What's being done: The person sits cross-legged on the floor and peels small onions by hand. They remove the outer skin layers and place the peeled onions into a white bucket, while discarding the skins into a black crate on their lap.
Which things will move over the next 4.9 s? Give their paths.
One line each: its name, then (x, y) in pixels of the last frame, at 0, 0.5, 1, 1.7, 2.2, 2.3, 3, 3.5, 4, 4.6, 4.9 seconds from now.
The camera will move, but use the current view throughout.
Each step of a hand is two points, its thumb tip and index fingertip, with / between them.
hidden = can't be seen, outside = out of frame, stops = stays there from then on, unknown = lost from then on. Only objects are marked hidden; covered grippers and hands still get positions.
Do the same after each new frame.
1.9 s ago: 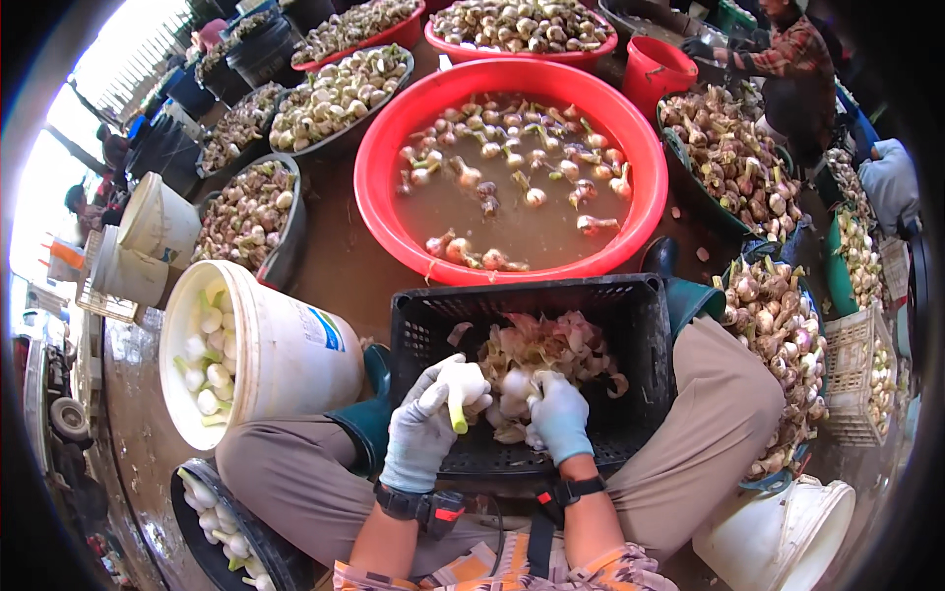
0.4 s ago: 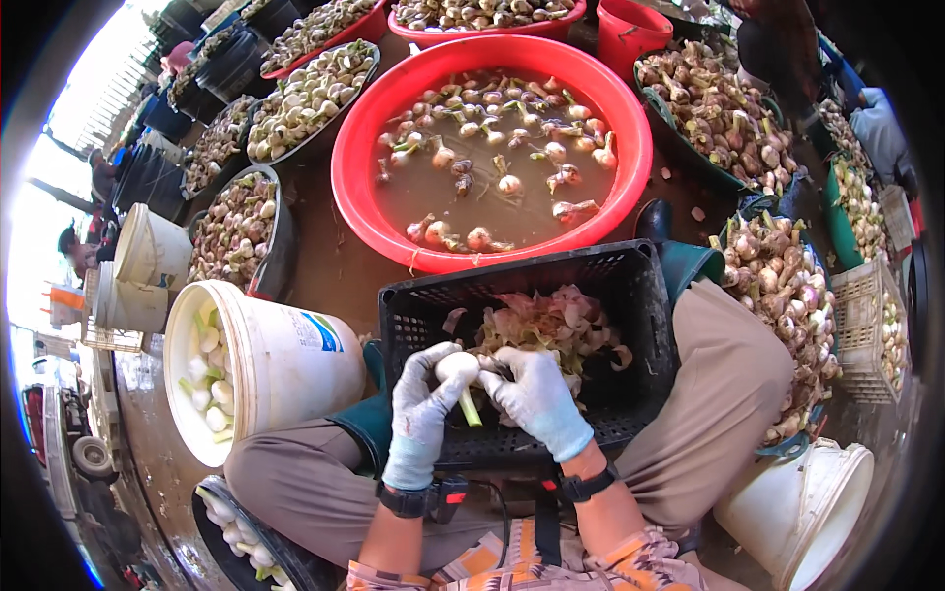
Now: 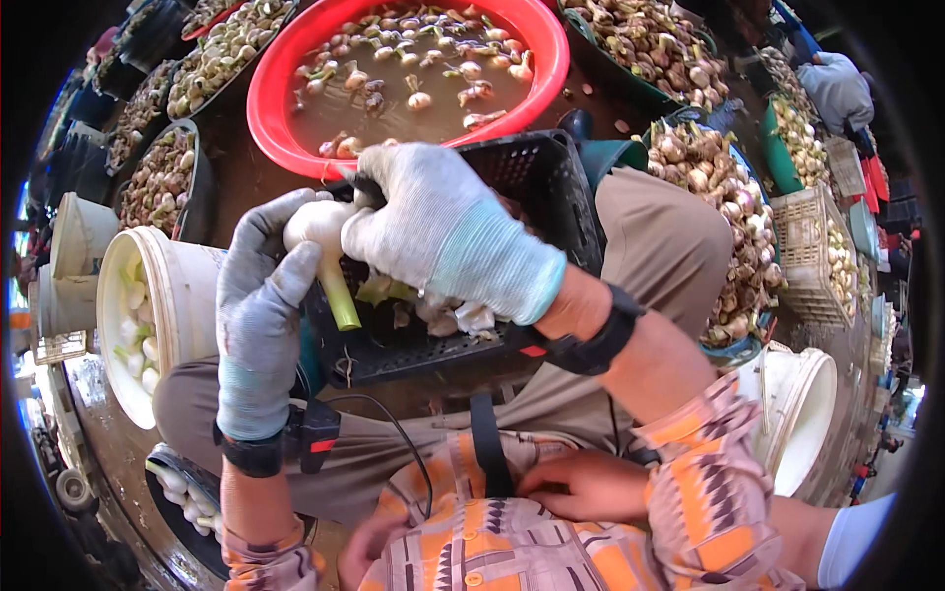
white garlic bulb with green stem: (320, 230) (379, 208) (435, 172) (345, 224) (494, 211) (529, 199) (529, 197) (481, 216) (409, 243) (400, 293) (410, 320)
small black-handled knife: (363, 188) (450, 157) (516, 134) (465, 115) (583, 152) (592, 169) (596, 197) (544, 171) (475, 205) (473, 246) hidden
left hand: (308, 220)/(320, 179) (356, 201)/(378, 129) (408, 172)/(415, 121) (341, 253)/(335, 136) (505, 220)/(474, 148) (555, 199)/(517, 151) (520, 159)/(530, 165) (463, 186)/(467, 182) (387, 230)/(394, 209) (369, 294)/(380, 261) (421, 324)/(398, 283)
right hand: (356, 220)/(375, 204) (429, 195)/(437, 169) (489, 167)/(493, 152) (434, 186)/(441, 157) (554, 196)/(535, 197) (571, 202)/(558, 193) (582, 234)/(586, 174) (514, 172)/(527, 174) (471, 258)/(473, 210) (471, 268)/(464, 255) (445, 313)/(456, 302)

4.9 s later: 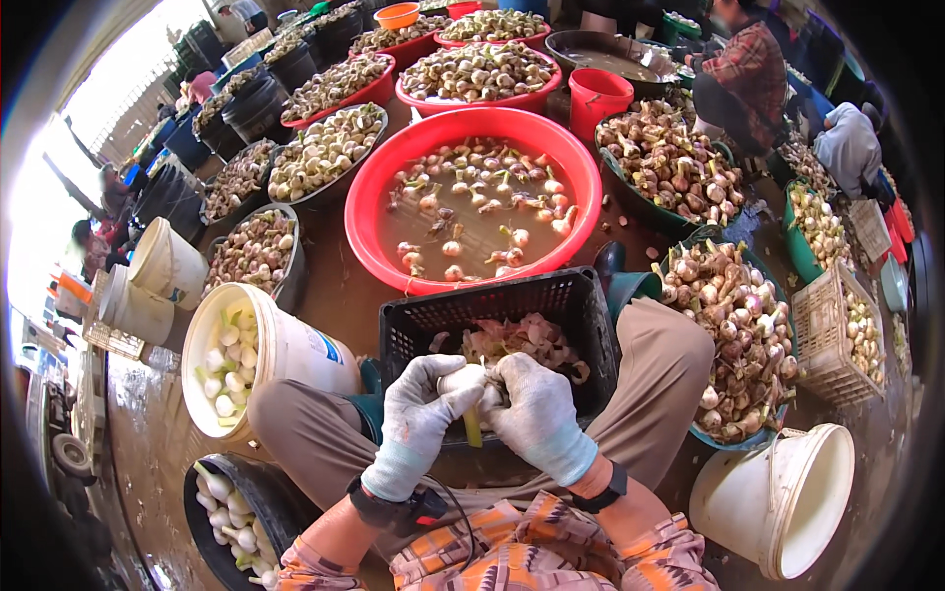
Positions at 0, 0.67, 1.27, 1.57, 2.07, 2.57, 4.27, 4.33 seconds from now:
white garlic bulb with green stem: (467, 386) (456, 386) (214, 462) (192, 529) hidden hidden hidden hidden
left hand: (473, 387)/(463, 364) (428, 366)/(466, 366) (189, 454)/(210, 425) (177, 516)/(188, 515) (185, 504)/(195, 505) (185, 478)/(187, 470) unknown
right hand: (489, 387)/(497, 381) (541, 338)/(530, 327) (559, 283)/(559, 283) (592, 274)/(589, 273) (655, 251)/(648, 247) (644, 261)/(643, 256) (653, 260)/(648, 263) (640, 270)/(640, 259)

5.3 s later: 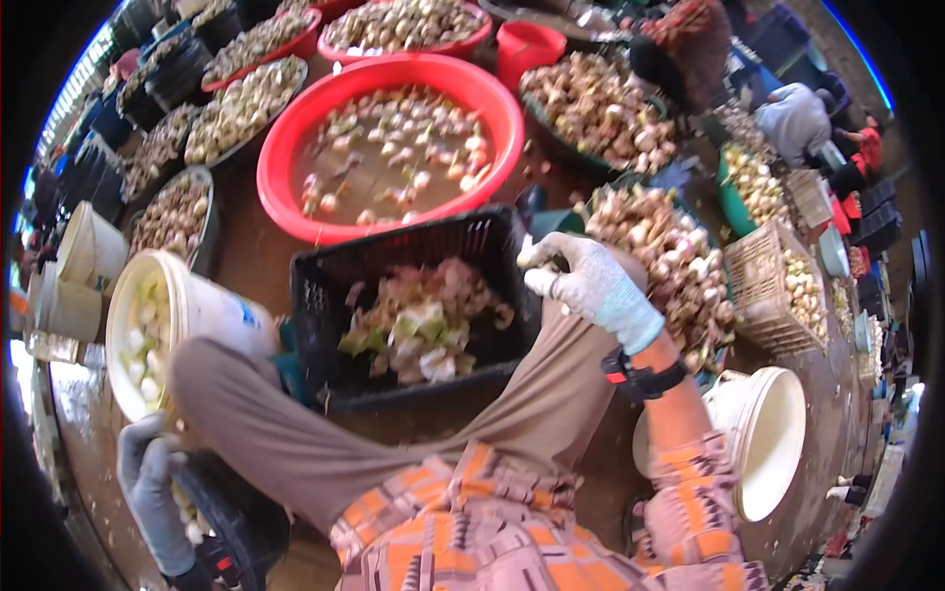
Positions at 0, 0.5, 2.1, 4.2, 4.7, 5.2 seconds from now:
left hand: (169, 448)/(171, 428) (394, 525)/(395, 509) (396, 495)/(398, 488) unknown
right hand: (539, 282)/(538, 272) (498, 454)/(483, 442) (527, 525)/(532, 516) (462, 282)/(459, 265) (440, 282)/(440, 274) (456, 268)/(455, 258)

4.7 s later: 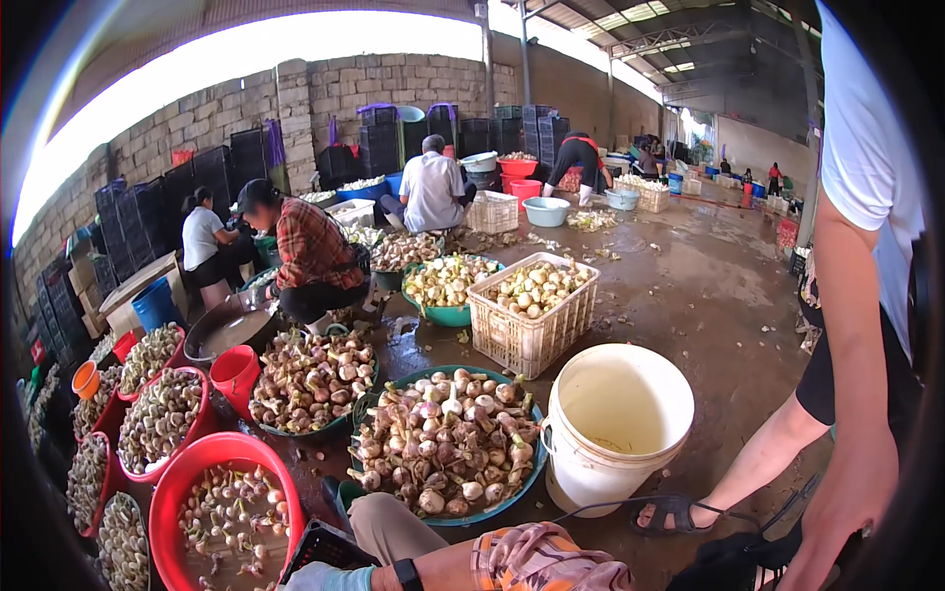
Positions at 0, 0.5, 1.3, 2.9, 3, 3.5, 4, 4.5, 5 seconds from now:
large garlic bulb with green stem: hidden hidden hidden (248, 521) (245, 518) outside outside outside hidden
small black-handled knife: hidden hidden (319, 583) hidden hidden outside hidden hidden hidden
right hand: outside outside (317, 586)/(322, 583) (375, 466)/(377, 467) (371, 468)/(371, 469) outside outside outside outside

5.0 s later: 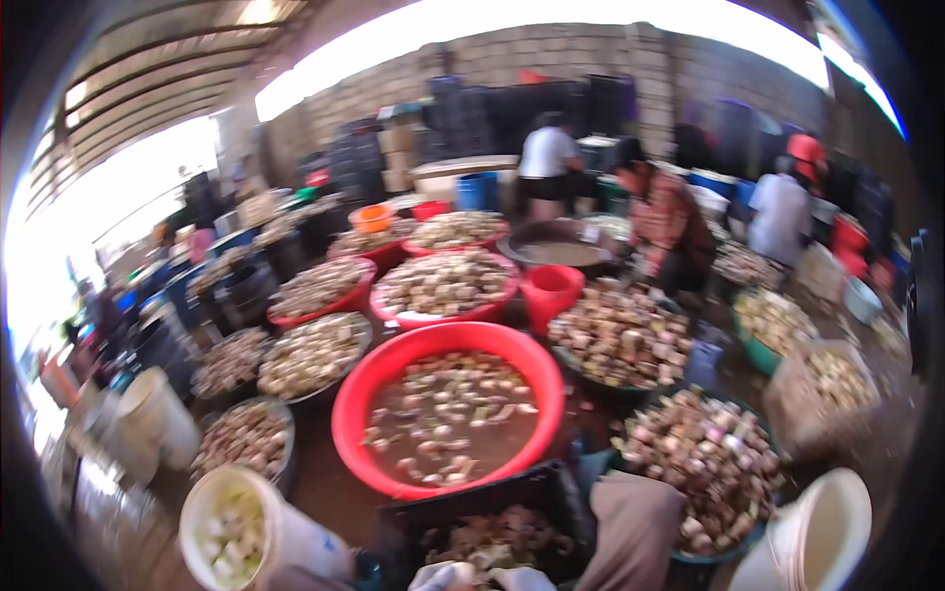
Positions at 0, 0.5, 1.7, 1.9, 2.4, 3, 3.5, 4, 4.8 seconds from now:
large garlic bulb with green stem: hidden hidden (432, 575) (470, 568) (473, 559) (455, 563) outside hidden hidden
small black-handled knife: hidden hidden hidden hidden (505, 552) (561, 518) hidden hidden hidden
left hand: (445, 569)/(461, 567) (458, 576)/(453, 549) (449, 574)/(430, 559) (477, 573)/(459, 554) (466, 579)/(461, 567) (433, 584)/(449, 570) outside outside outside
right hand: (487, 586)/(488, 580) (479, 565)/(474, 570) (464, 578)/(468, 568) (498, 562)/(495, 563) (497, 556)/(497, 557) (550, 522)/(552, 522) (568, 530)/(562, 527) (573, 535)/(568, 528) (593, 531)/(590, 531)

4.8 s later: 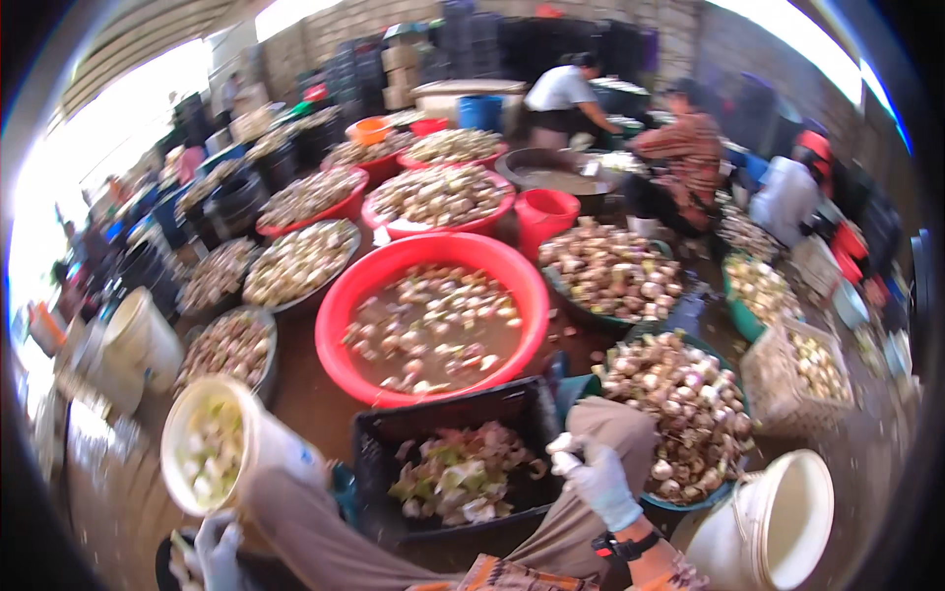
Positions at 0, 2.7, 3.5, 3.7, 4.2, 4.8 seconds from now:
right hand: (560, 457)/(557, 457) (451, 365)/(456, 370) (474, 421)/(473, 414) (468, 424)/(468, 416) stops

